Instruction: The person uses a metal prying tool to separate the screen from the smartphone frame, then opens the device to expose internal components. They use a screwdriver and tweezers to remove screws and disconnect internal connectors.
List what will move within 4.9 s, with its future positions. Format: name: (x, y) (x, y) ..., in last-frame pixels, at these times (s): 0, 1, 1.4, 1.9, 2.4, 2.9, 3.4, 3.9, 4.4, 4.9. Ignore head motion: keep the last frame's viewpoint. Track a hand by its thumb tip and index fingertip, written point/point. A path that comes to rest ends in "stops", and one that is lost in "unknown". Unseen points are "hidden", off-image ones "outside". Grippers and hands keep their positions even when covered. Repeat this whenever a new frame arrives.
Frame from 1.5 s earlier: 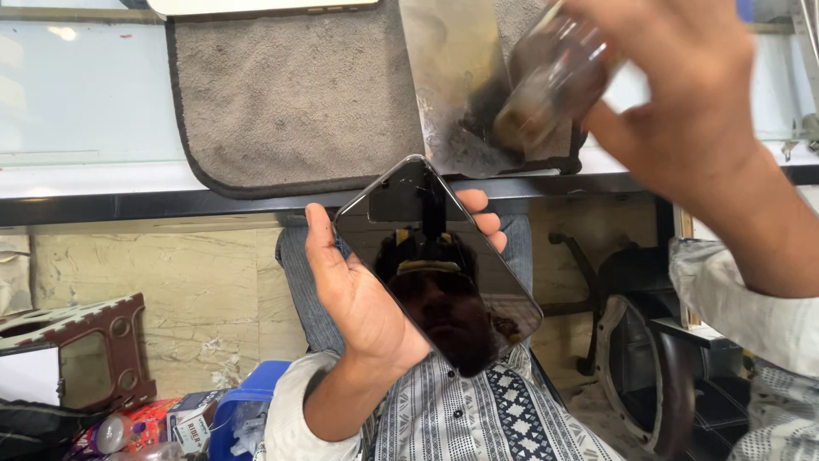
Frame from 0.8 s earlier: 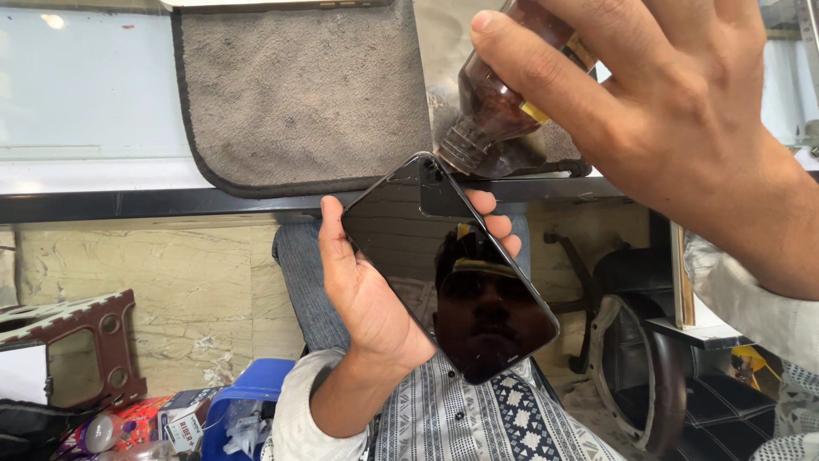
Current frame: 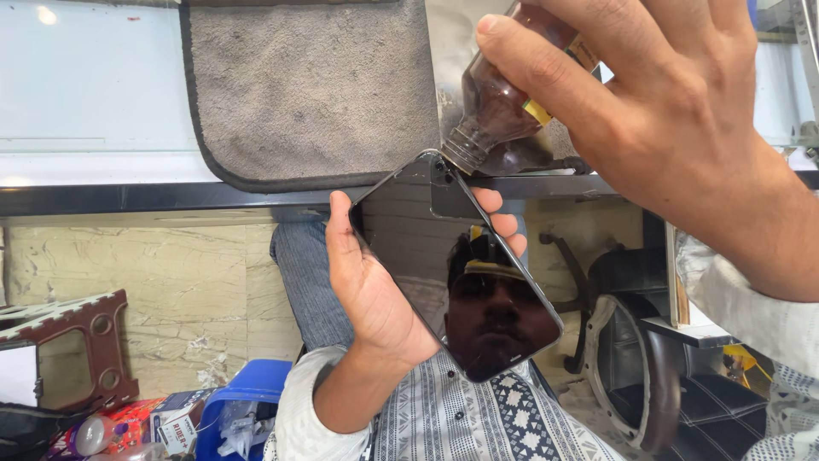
black smartphone: (456, 266) (462, 278) (475, 344) (476, 432) (478, 453) (473, 450) (472, 447) (466, 446) (465, 441) (463, 438)
thin metal prying sheet: (454, 64) (454, 64) (580, 152) (606, 280) (614, 322) (593, 314) (606, 313) (591, 309) (587, 307) (628, 361)
left hand: (329, 196)/(465, 185) (344, 197)/(482, 193) (372, 258)/(508, 256) (403, 381)/(499, 363) (422, 405)/(506, 397) (420, 396)/(501, 396) (418, 402)/(479, 386) (418, 390)/(489, 392) (412, 383)/(484, 388) (406, 381)/(479, 398)
right hand: (533, 135)/(550, 59) (733, 138)/(789, 49) (630, 267)/(563, 212) (533, 383)/(537, 354) (531, 417)/(537, 384) (521, 409)/(529, 369) (515, 412)/(520, 389) (506, 404)/(512, 378) (504, 401)/(504, 382) (503, 420)/(501, 409)

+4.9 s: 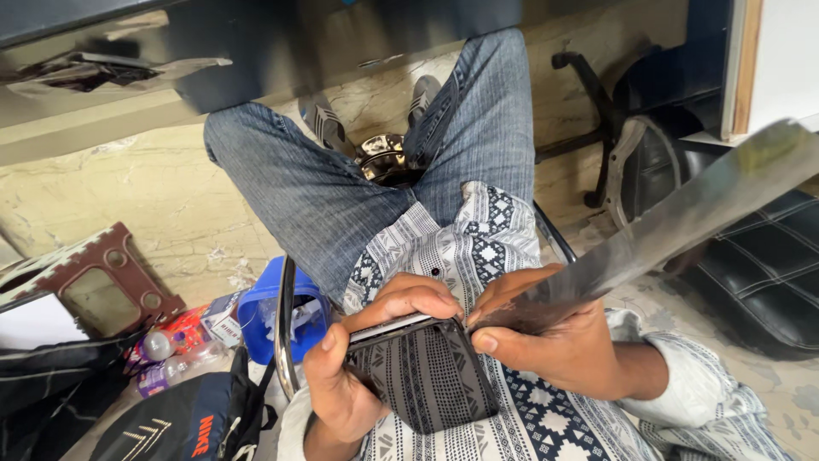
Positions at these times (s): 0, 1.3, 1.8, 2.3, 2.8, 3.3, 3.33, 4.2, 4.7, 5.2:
black smartphone: (422, 375) (418, 370) (418, 372) (419, 374) (417, 369) (418, 369) (418, 369) (409, 360) (406, 359) (397, 362)
thin metal prying sheet: (659, 233) (599, 194) (598, 196) (638, 248) (624, 251) (533, 235) (536, 235) (581, 275) (600, 286) (592, 297)
left hand: (328, 319)/(445, 317) (320, 311)/(439, 331) (320, 319)/(439, 335) (319, 324)/(442, 331) (322, 319)/(441, 327) (321, 319)/(443, 334) (320, 319)/(442, 334) (303, 315)/(427, 333) (294, 317)/(416, 330) (273, 331)/(385, 331)
right hand: (483, 337)/(481, 322) (481, 351)/(480, 324) (487, 356)/(486, 332) (488, 368)/(480, 347) (489, 377)/(487, 358) (496, 379)/(492, 355) (497, 379)/(494, 356) (506, 401)/(499, 387) (503, 405)/(500, 393) (507, 410)/(496, 394)

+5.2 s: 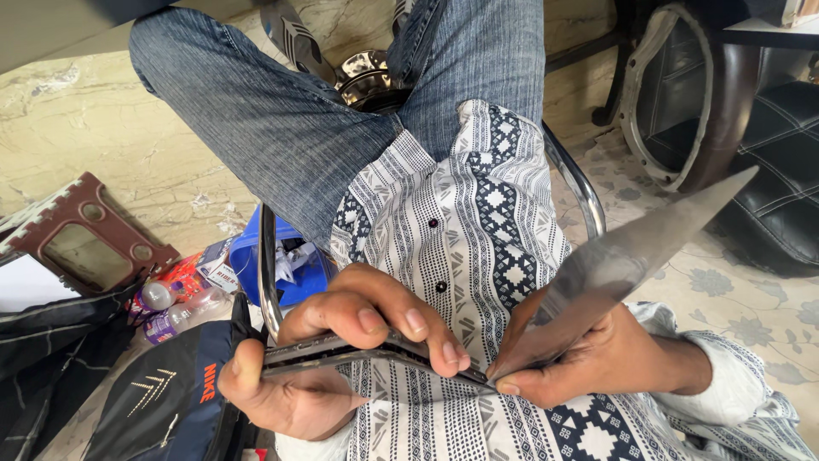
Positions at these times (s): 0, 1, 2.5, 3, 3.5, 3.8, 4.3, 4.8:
black smartphone: (384, 366) (382, 364) (304, 402) (385, 381) (531, 294) (697, 348) (640, 310) (615, 345)
thin metal prying sheet: (614, 266) (644, 243) hidden hidden hidden hidden hidden hidden
left hand: (230, 338)/(365, 335) (240, 334)/(372, 328) outside/(148, 187) outside/(124, 90) outside/(203, 124) outside/(335, 210) (491, 451)/(419, 283) (462, 436)/(401, 305)
right hand: (513, 390)/(500, 374) (494, 380)/(486, 356) unknown

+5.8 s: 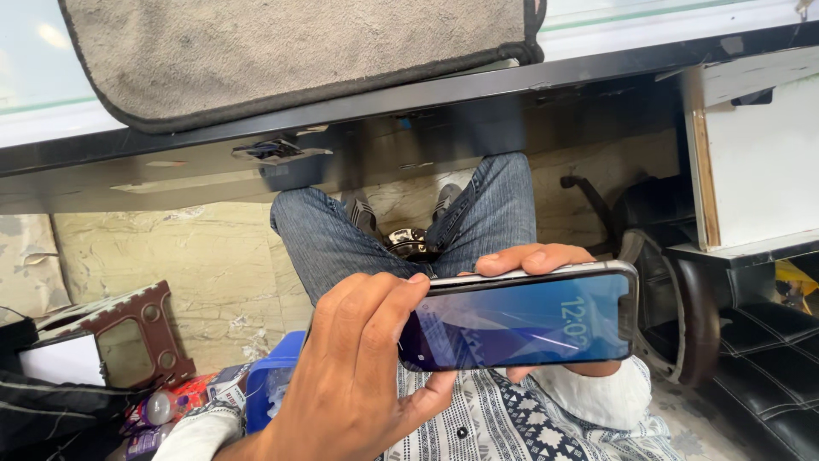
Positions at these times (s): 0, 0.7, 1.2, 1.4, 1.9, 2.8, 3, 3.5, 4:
black smartphone: (505, 318) (507, 371) (493, 374) (498, 372) (518, 374) (512, 290) (509, 302) (518, 334) (526, 330)
left hand: (445, 367)/(414, 277) (442, 359)/(447, 333) (435, 343)/(456, 348) (437, 345)/(456, 352) (479, 390)/(444, 313) (495, 377)/(452, 259) (489, 383)/(445, 269) (474, 387)/(447, 279) (497, 397)/(439, 281)
right hand: (510, 372)/(527, 264) (544, 380)/(539, 364) (511, 376)/(524, 367) (509, 375)/(526, 366) (515, 391)/(502, 319) (531, 351)/(485, 225) (533, 369)/(486, 233) (526, 409)/(501, 277) (534, 412)/(494, 266)

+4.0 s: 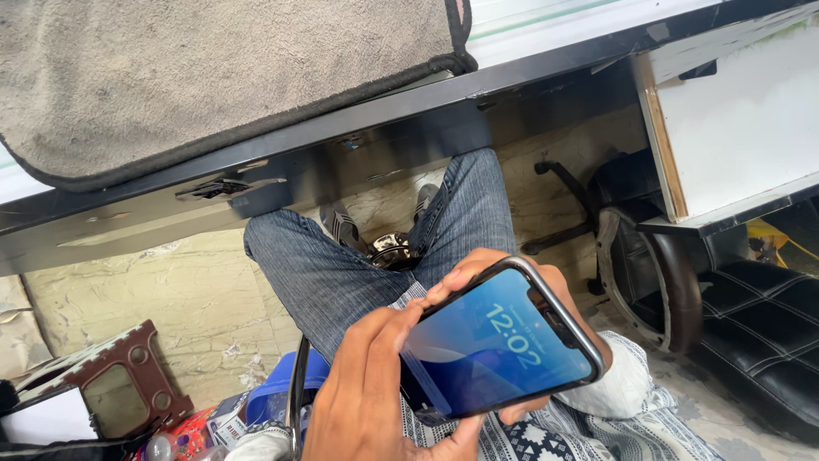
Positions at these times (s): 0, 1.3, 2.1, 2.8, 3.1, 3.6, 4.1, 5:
black smartphone: (493, 343) (495, 424) (491, 396) (470, 285) (457, 281) (453, 293) (452, 294) (487, 386)
left hand: (474, 413)/(404, 303) (491, 405)/(477, 373) (527, 442)/(471, 350) (451, 402)/(405, 271) (434, 396)/(388, 272) (428, 419)/(378, 282) (417, 420)/(386, 302) (422, 434)/(400, 330)
right hand: (506, 427)/(455, 282) (495, 410)/(473, 361) (499, 398)/(462, 343) (500, 335)/(454, 215) (496, 313)/(434, 213) (501, 323)/(437, 212) (513, 313)/(435, 216) (474, 446)/(511, 334)

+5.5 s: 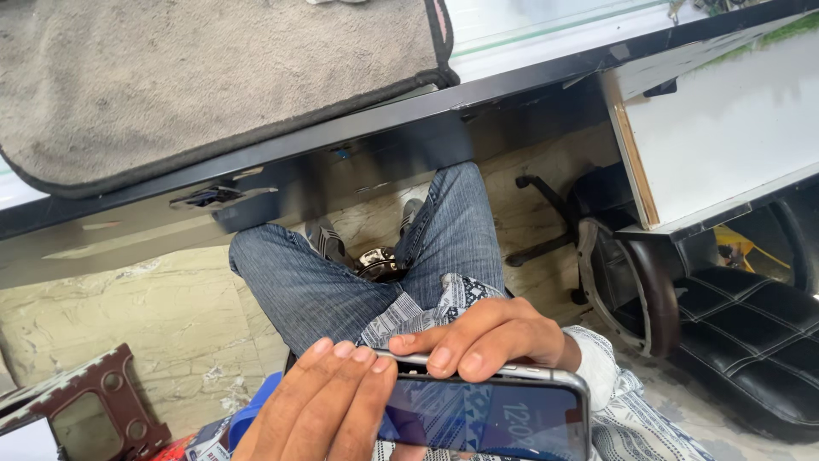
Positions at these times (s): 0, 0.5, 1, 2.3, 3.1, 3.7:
black smartphone: (467, 407) (458, 410) (448, 406) (434, 405) (426, 400) (422, 397)
left hand: (422, 425)/(380, 359) (387, 405)/(372, 372) (439, 419)/(432, 388) (456, 409)/(450, 432) (460, 395)/(458, 413) (460, 383)/(450, 406)
right hand: (491, 408)/(471, 366) (480, 405)/(463, 372) (466, 410)/(448, 374) (463, 422)/(449, 398) (457, 423)/(457, 401) (458, 419)/(457, 400)

